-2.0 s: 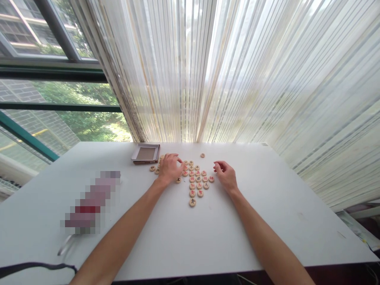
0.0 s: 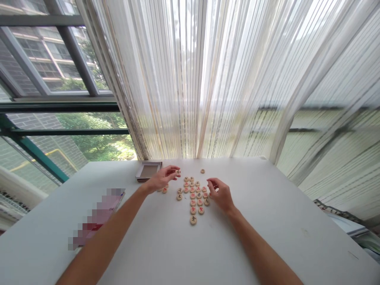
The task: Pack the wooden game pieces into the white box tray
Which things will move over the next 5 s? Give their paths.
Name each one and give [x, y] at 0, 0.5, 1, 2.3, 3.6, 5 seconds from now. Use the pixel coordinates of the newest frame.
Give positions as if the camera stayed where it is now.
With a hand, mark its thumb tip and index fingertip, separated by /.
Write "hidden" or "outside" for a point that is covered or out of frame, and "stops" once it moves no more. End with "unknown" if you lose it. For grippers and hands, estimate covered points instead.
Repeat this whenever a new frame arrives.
round wooden piece with black character: [178, 173] [189, 197] [186, 202] hidden [187, 199] [188, 198]
left hand: [177, 173]/[180, 170] [188, 200]/[190, 194] [186, 200]/[186, 199] [190, 209]/[192, 204] [187, 202]/[186, 199] [188, 202]/[190, 196]
right hand: [209, 182]/[207, 182] [192, 201]/[189, 194] [190, 206]/[185, 200] [189, 203]/[191, 203] [189, 202]/[187, 198] [190, 200]/[188, 196]

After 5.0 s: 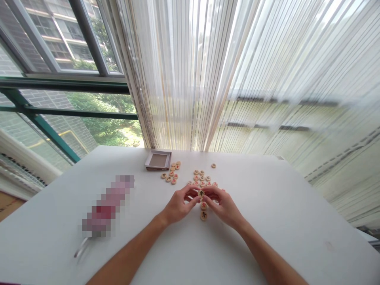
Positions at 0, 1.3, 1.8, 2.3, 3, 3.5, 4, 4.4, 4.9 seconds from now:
round wooden piece with black character: [201, 193] [200, 194] [201, 195] [199, 197] [200, 197] [201, 194] [201, 202] [201, 202] [199, 199]
left hand: [202, 198]/[202, 191] [200, 200]/[200, 192] [199, 199]/[199, 193] [200, 200]/[196, 197] [196, 192]/[199, 194] [201, 202]/[201, 192] [201, 208]/[203, 201] [200, 208]/[203, 200] [199, 206]/[201, 198]
right hand: [204, 196]/[200, 191] [204, 199]/[202, 192] [203, 200]/[201, 193] [202, 203]/[199, 198] [202, 202]/[200, 194] [204, 199]/[201, 193] [201, 202]/[204, 202] [203, 199]/[203, 202] [202, 200]/[201, 199]

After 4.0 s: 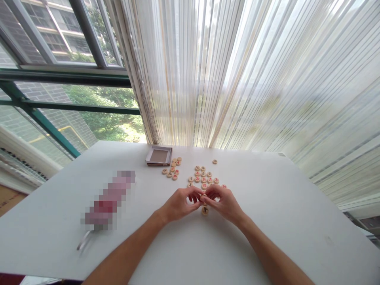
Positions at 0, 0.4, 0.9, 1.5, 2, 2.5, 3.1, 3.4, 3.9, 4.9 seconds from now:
round wooden piece with black character: [202, 197] [202, 197] [201, 195] [196, 204] [197, 210] stops
round wooden piece with red character: [177, 172] [177, 172] [177, 172] [177, 172] [177, 172] [177, 172] [177, 172] [177, 172] [177, 173] [191, 181]
left hand: [203, 204]/[205, 197] [201, 203]/[204, 196] [200, 201]/[202, 194] [197, 211]/[197, 203] [198, 217]/[197, 209] [197, 217]/[198, 208] [192, 189]/[193, 188] [179, 176]/[177, 168] [177, 176]/[179, 171] [192, 184]/[192, 178]
right hand: [203, 198]/[205, 197] [205, 194]/[204, 197] [204, 195]/[203, 194] [219, 180]/[217, 181] [227, 173]/[226, 174] [232, 170]/[231, 172] [231, 170]/[231, 172] [230, 171]/[229, 172] [230, 171]/[229, 173] [213, 187]/[210, 184]

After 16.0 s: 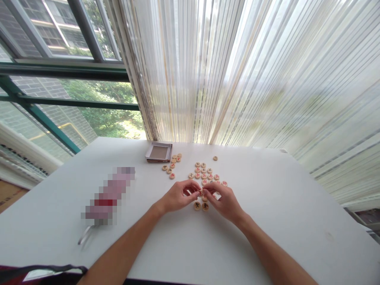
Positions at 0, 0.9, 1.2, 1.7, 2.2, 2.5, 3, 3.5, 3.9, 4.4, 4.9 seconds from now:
left hand: [202, 194]/[202, 192] [197, 195]/[197, 193] [197, 195]/[197, 194] [198, 204]/[198, 194] [198, 209]/[198, 195] [197, 210]/[198, 196] [197, 208]/[197, 196] [198, 207]/[197, 196] [198, 207]/[197, 197] [198, 206]/[198, 196] [177, 170]/[178, 169]
right hand: [205, 191]/[203, 192] [204, 204]/[201, 206] [204, 209]/[198, 210] [211, 202]/[216, 205] [209, 204]/[205, 201] [209, 204]/[205, 204] [208, 204]/[205, 201] [208, 205]/[206, 202] [213, 194]/[204, 191] [214, 194]/[205, 190] [216, 190]/[206, 187]

